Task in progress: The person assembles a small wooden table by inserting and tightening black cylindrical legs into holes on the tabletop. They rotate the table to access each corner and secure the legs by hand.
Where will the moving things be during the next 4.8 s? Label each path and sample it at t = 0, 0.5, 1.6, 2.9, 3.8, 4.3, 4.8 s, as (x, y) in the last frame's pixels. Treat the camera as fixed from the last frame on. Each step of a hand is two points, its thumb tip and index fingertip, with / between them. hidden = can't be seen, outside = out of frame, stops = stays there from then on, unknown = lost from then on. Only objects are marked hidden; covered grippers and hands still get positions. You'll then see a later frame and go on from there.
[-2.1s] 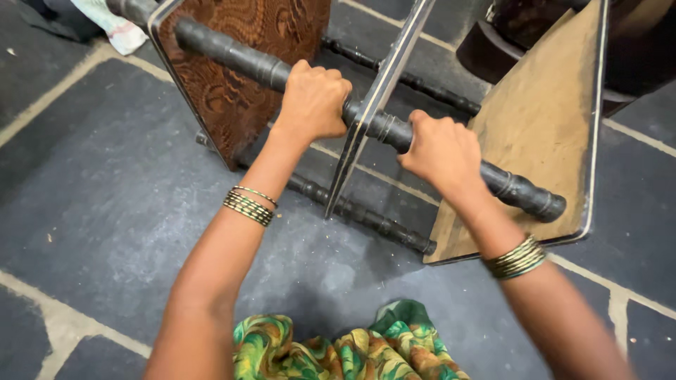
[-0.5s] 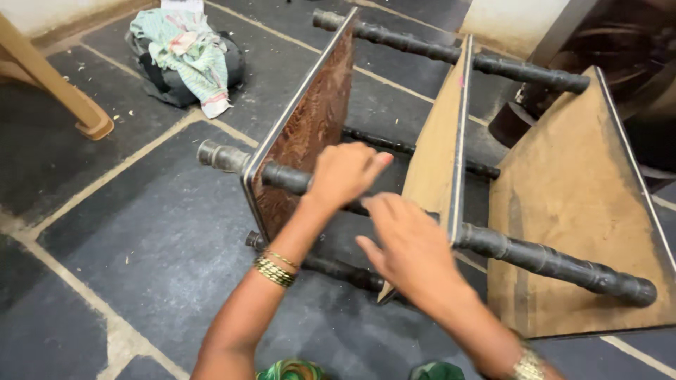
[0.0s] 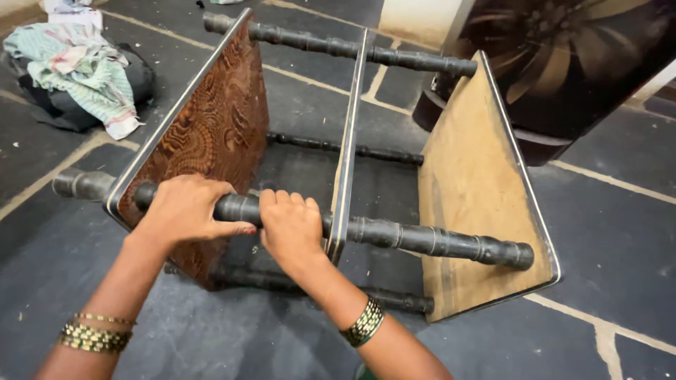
three-tier wooden table with black legs: (349, 164) (338, 174) (342, 170) (353, 163) (346, 183) (337, 176) (339, 175)
left hand: (249, 226)/(226, 201) (243, 243)/(220, 217) (329, 256)/(330, 243) (337, 237)/(334, 229) (328, 259)/(323, 235) (324, 249)/(326, 234) (321, 233)/(319, 233)
right hand: (270, 223)/(270, 205) (268, 237)/(269, 217) (401, 254)/(402, 234) (437, 257)/(446, 214) (456, 245)/(455, 236) (436, 249)/(431, 217) (375, 251)/(386, 238)

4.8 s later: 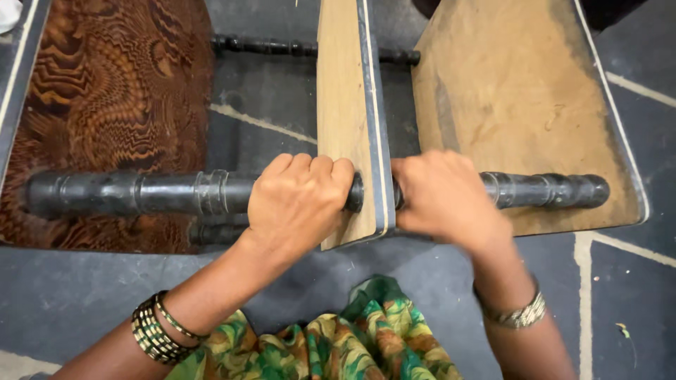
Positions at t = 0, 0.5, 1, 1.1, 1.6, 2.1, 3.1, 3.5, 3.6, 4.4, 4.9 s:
three-tier wooden table with black legs: (349, 106) (350, 113) (359, 101) (360, 101) (341, 97) (333, 87) (361, 72) (365, 60) (369, 69) (351, 89) (364, 73)
left hand: (329, 186)/(328, 188) (325, 184)/(324, 188) (321, 191)/(313, 195) (323, 193)/(317, 192) (333, 213)/(324, 186) (327, 200)/(327, 185) (336, 189)/(327, 169) (402, 195)/(406, 128) (479, 243)/(487, 176) (436, 186)/(445, 185) (450, 196)/(447, 178)
right hand: (393, 201)/(406, 186) (406, 217)/(442, 193) (399, 183)/(401, 166) (402, 192)/(401, 175) (393, 189)/(397, 175) (402, 189)/(395, 170) (411, 190)/(416, 161) (511, 179)/(528, 150) (509, 168)/(524, 157) (488, 196)/(494, 183) (476, 204)/(482, 185)

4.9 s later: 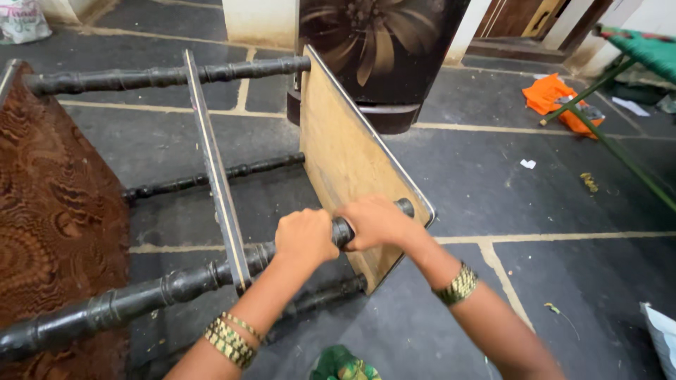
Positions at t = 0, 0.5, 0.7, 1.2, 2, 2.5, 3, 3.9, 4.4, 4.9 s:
three-tier wooden table with black legs: (217, 179) (214, 178) (213, 179) (207, 183) (177, 199) (195, 191) (191, 205) (205, 231) (200, 225) (204, 216)
left hand: (327, 248)/(321, 234) (320, 231)/(321, 228) (317, 220)/(320, 225) (317, 225)/(314, 224) (201, 280)/(192, 211) (208, 291)/(209, 277) (204, 292)/(206, 278) (200, 295)/(201, 282) (199, 295)/(196, 282) (205, 295)/(195, 281)
right hand: (349, 247)/(347, 229) (347, 233)/(342, 221) (342, 232)/(342, 219) (340, 231)/(336, 216) (301, 259)/(281, 234) (287, 270)/(280, 249) (257, 252)/(249, 236) (273, 254)/(267, 246) (278, 260)/(268, 244) (283, 253)/(271, 241)

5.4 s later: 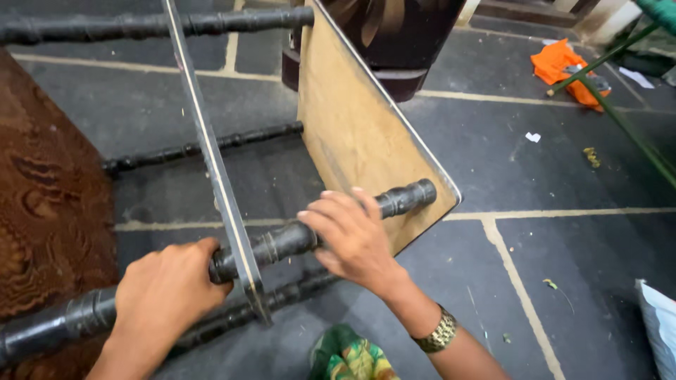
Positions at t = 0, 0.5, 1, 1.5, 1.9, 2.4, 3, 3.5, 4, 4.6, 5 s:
three-tier wooden table with black legs: (211, 158) (221, 171) (220, 170) (169, 223) (199, 285) (176, 222) (200, 206) (162, 232) (124, 270) (187, 233) (208, 240)
left hand: (224, 285)/(209, 265) (225, 287)/(211, 266) (237, 281)/(224, 265) (229, 313)/(191, 272) outside outside outside outside outside outside outside
right hand: (324, 243)/(309, 214) (356, 227)/(353, 210) (365, 234)/(358, 212) (308, 302)/(286, 266) outside/(52, 351) (132, 327)/(164, 275) (158, 312)/(158, 280) (206, 280)/(216, 278) (230, 287)/(240, 289) (237, 278)/(236, 276) (231, 282)/(237, 281)

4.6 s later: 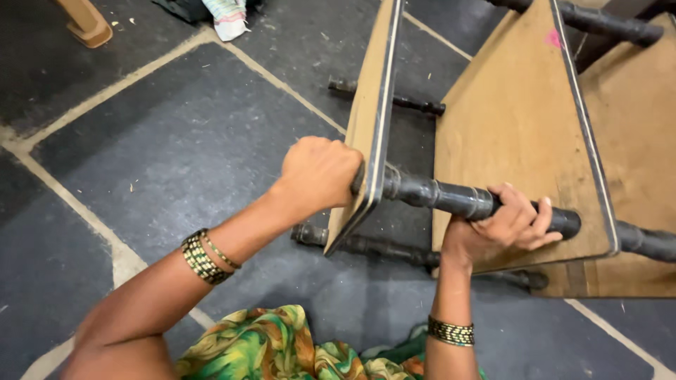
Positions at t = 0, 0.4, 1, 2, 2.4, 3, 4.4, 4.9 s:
three-tier wooden table with black legs: (512, 137) (522, 150) (512, 148) (518, 160) (508, 149) (510, 147) (513, 152) (531, 151)
left hand: (339, 183)/(340, 175) (352, 169)/(348, 173) (328, 192)/(327, 175) (343, 169)/(336, 173) (294, 216)/(293, 197) (321, 242)/(320, 233) (325, 344)/(324, 320) (434, 266)/(450, 231)
right hand: (487, 193)/(491, 190) (480, 193)/(486, 195) (436, 222)/(442, 186) (432, 210)/(440, 198) (425, 202)/(428, 166) (427, 185)/(428, 163) (428, 195)/(430, 185) (434, 199)/(438, 187)

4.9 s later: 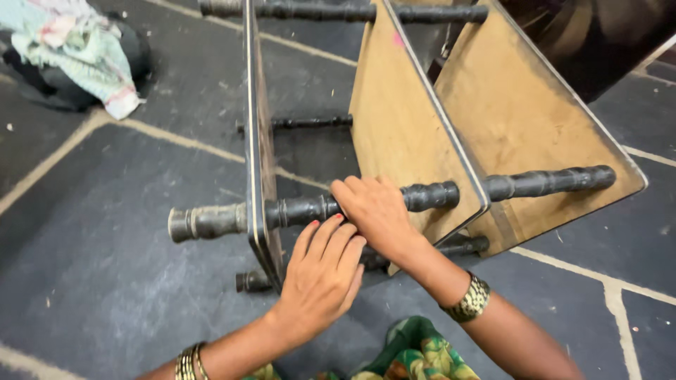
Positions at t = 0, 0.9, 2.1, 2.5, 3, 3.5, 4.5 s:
three-tier wooden table with black legs: (407, 137) (409, 132) (411, 131) (411, 124) (406, 132) (390, 136) (383, 140)
left hand: (360, 270)/(360, 234) (345, 215)/(349, 203) (330, 219)/(334, 204) (327, 217)/(332, 205) (329, 236)/(304, 164) (238, 237)/(228, 191) (236, 228)/(232, 213)
right hand: (347, 206)/(343, 194) (384, 212)/(380, 198) (366, 207)/(361, 199) (368, 209)/(363, 197) (369, 208)/(363, 189) (329, 221)/(326, 193) (337, 203)/(331, 195)

